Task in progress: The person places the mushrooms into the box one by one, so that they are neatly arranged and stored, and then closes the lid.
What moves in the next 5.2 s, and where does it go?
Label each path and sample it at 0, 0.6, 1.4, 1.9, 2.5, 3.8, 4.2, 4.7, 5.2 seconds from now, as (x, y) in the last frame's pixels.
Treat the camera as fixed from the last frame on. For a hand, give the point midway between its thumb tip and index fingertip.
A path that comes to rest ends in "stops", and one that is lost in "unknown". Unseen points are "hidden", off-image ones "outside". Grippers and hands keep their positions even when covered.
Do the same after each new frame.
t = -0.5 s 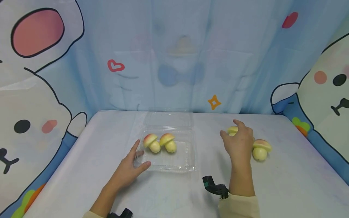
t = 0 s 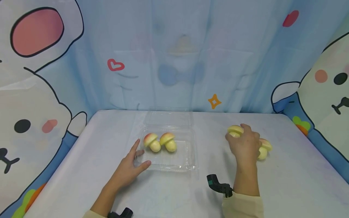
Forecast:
yellow toy mushroom with pink cap: hidden hidden (239, 147) (237, 140) (227, 133) (203, 131) (197, 131) (192, 132) (188, 134)
right hand: (243, 129) (245, 137) (245, 141) (247, 135) (234, 128) (211, 127) (205, 128) (200, 130) (196, 131)

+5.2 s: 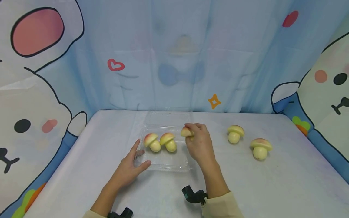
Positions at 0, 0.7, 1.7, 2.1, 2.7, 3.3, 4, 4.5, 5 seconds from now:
yellow toy mushroom with pink cap: (188, 134) (184, 137) (183, 139) (182, 141) stops
right hand: (196, 131) (192, 134) (191, 136) (190, 137) (190, 138) (192, 137) (191, 137) (193, 133) (196, 129)

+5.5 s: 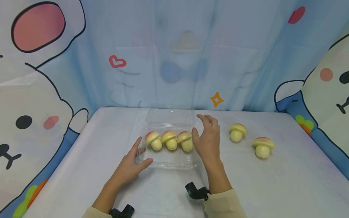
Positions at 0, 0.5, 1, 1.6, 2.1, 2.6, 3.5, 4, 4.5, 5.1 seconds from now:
yellow toy mushroom with pink cap: (263, 148) (263, 148) (263, 148) (263, 148) (263, 148) (263, 148) (263, 148) (262, 145) (264, 146) (262, 140)
right hand: (206, 122) (213, 119) (222, 119) (234, 119) (245, 119) (256, 121) (272, 135) (271, 141) (274, 143) (273, 138)

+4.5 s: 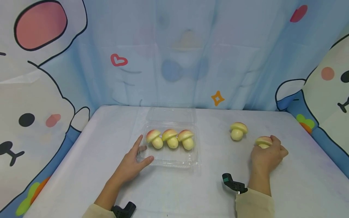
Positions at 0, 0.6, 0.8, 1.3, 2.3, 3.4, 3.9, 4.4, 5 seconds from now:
yellow toy mushroom with pink cap: (264, 144) (263, 139) (262, 136) (252, 130) (227, 123) (205, 122) (194, 125) (184, 130) (170, 139)
right hand: (275, 142) (273, 137) (271, 134) (261, 127) (236, 119) (214, 120) (203, 123) (192, 128) (178, 137)

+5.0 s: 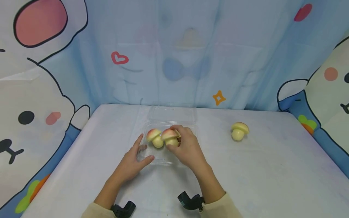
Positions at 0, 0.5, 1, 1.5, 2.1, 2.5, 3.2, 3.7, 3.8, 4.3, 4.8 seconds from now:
yellow toy mushroom with pink cap: (171, 138) (166, 145) (165, 147) (165, 148) (165, 149) stops
right hand: (179, 136) (175, 143) (174, 145) (174, 146) (174, 146) (173, 147) (174, 147) (175, 142) (177, 141) (187, 130) (195, 126)

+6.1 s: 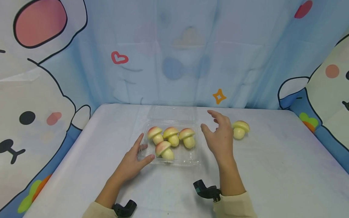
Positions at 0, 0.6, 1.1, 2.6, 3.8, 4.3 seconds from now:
right hand: (215, 118) (224, 116) (237, 116) (253, 125) (251, 129) (251, 130)

